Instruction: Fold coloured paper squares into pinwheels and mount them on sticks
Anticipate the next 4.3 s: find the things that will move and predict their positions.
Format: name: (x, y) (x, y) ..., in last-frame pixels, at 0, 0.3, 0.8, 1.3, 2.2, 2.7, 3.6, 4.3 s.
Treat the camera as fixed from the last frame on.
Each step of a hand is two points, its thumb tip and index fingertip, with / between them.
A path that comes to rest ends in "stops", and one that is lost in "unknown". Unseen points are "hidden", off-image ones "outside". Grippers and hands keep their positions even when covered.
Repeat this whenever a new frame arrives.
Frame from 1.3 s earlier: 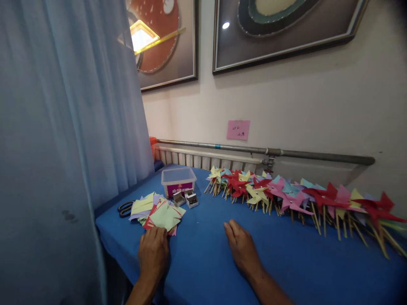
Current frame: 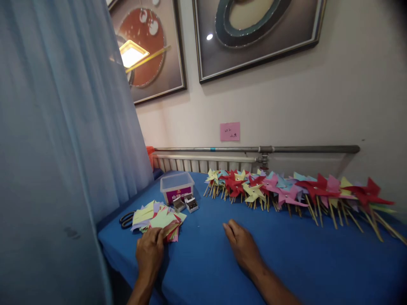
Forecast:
light green pinwheel paper: (162, 219) (160, 219) (199, 195) (234, 217) (237, 223) (236, 222) (235, 223) (233, 225)
left hand: (161, 229)/(164, 231) (156, 221)/(158, 222) (190, 193)/(189, 196) (226, 209)/(223, 213) (231, 214)/(231, 215) (230, 212)/(228, 213) (233, 217)/(227, 220) (232, 221)/(228, 222)
right hand: (223, 222)/(230, 236) (223, 221)/(230, 236) (228, 219)/(228, 230) (236, 214)/(232, 213) (235, 216)/(231, 217) (233, 218)/(233, 216) (232, 220)/(231, 221) (239, 213)/(232, 218)

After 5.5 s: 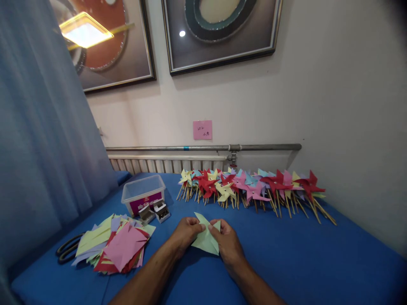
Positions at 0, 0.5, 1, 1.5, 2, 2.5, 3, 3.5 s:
light green pinwheel paper: (207, 235) (205, 232) (204, 231) (205, 232) (204, 233) (201, 225) (203, 226) (205, 227)
left hand: (207, 226)/(201, 230) (205, 226)/(203, 227) (206, 226)/(200, 227) (208, 224)/(202, 229) (207, 229)/(201, 229) (201, 221)/(195, 222) (203, 225)/(200, 224) (205, 225)/(200, 227)
right hand: (206, 223)/(211, 225) (212, 217)/(208, 222) (203, 226)/(205, 222) (204, 227)/(208, 222) (204, 229)/(208, 223) (200, 236)/(207, 212) (203, 226)/(206, 214) (203, 226)/(209, 219)

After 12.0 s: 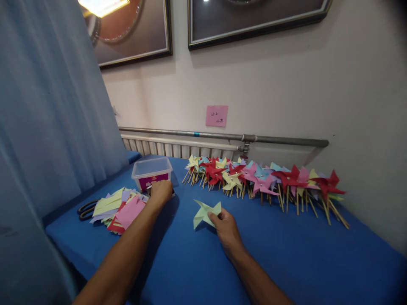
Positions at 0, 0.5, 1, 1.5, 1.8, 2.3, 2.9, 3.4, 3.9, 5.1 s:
light green pinwheel paper: (206, 213) (206, 214) (206, 215) (206, 215) (206, 215) (207, 214) (213, 210) stops
left hand: (167, 190)/(168, 191) (169, 194)/(169, 195) (169, 194)/(170, 196) (167, 196)/(169, 199) (167, 193)/(167, 196) (167, 190)/(166, 194) (188, 203)/(189, 206) (186, 205)/(190, 208) (185, 207)/(188, 209) (188, 206)/(191, 208)
right hand: (207, 212)/(205, 211) (206, 212)/(204, 210) (206, 212)/(204, 210) (207, 212)/(204, 209) (207, 212)/(205, 210) (207, 211)/(205, 210) (213, 208)/(211, 206) stops

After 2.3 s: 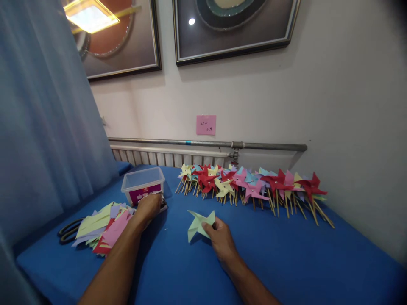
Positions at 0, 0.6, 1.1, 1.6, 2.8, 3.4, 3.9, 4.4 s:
light green pinwheel paper: (201, 224) (207, 218) (208, 217) stops
left hand: (160, 201)/(159, 205) (182, 213)/(183, 216) (180, 215)/(184, 218) (179, 217)/(182, 219) (182, 216)/(185, 218) (183, 214)/(184, 216) (193, 209)/(191, 212) (205, 220)/(205, 222)
right hand: (201, 221)/(199, 219) (207, 216)/(205, 214) (208, 214)/(207, 213) (209, 215)/(207, 213) (209, 215)/(207, 213) (208, 214)/(207, 213) (211, 214)/(210, 211) (207, 215)/(206, 211)

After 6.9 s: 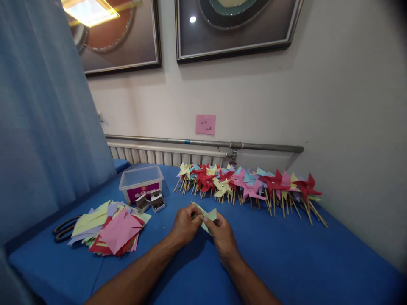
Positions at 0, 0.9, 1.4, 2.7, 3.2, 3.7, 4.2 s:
right hand: (203, 215)/(202, 213) (202, 217)/(202, 211) (201, 217)/(202, 218) (202, 218)/(204, 219) (206, 214)/(208, 213) stops

